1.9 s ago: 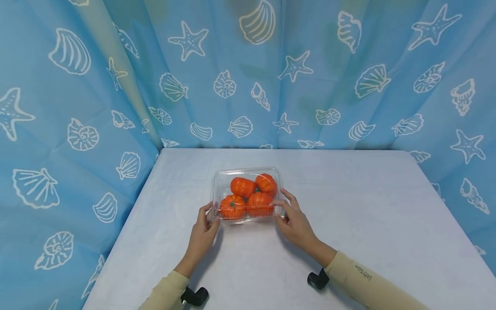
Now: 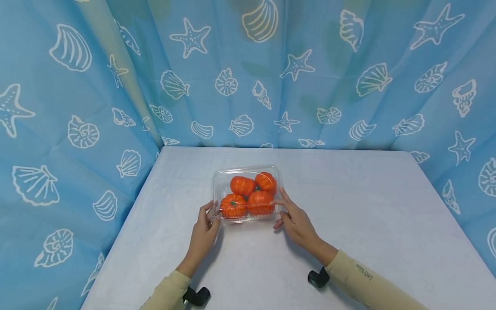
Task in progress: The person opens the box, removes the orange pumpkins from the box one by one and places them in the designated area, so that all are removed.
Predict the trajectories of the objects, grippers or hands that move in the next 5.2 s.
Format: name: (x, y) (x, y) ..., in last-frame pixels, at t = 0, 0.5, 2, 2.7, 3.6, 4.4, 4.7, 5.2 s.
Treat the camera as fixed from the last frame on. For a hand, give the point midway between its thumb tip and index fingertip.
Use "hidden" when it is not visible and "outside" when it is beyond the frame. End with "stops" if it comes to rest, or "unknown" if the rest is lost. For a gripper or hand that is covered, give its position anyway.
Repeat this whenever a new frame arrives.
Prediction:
right hand: (278, 205) (279, 203) (282, 207) (282, 206) (285, 197) (286, 171) (287, 165) (286, 155)

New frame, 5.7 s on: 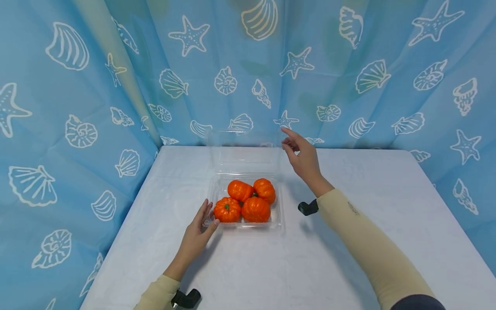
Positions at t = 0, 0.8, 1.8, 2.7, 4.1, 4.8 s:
right hand: (285, 137) (282, 139) (280, 161) (282, 162) (267, 191) (268, 192)

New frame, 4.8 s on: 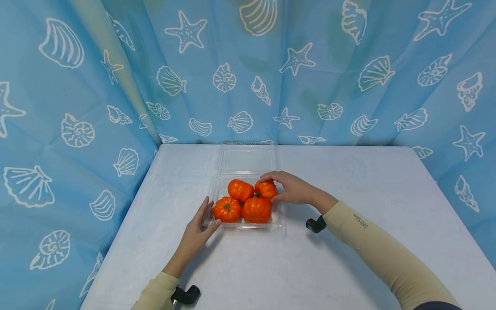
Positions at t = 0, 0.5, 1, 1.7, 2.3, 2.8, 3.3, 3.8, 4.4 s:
small orange pumpkin: (266, 189) (268, 188) (275, 181) (298, 177) (301, 183) stops
right hand: (268, 190) (272, 185) (282, 178) (303, 175) (309, 182) (309, 181) (310, 176) (303, 170) (279, 181)

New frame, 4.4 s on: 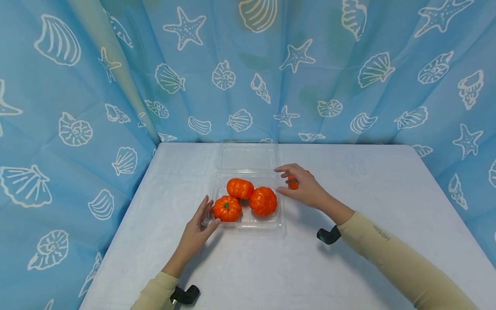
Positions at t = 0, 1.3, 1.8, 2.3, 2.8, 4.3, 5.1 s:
small orange pumpkin: (263, 201) (262, 202) (262, 203) (264, 204) (266, 206) (264, 203) (280, 191)
right hand: (278, 179) (258, 201) (261, 200) (266, 201) (264, 203) (268, 203) (285, 190)

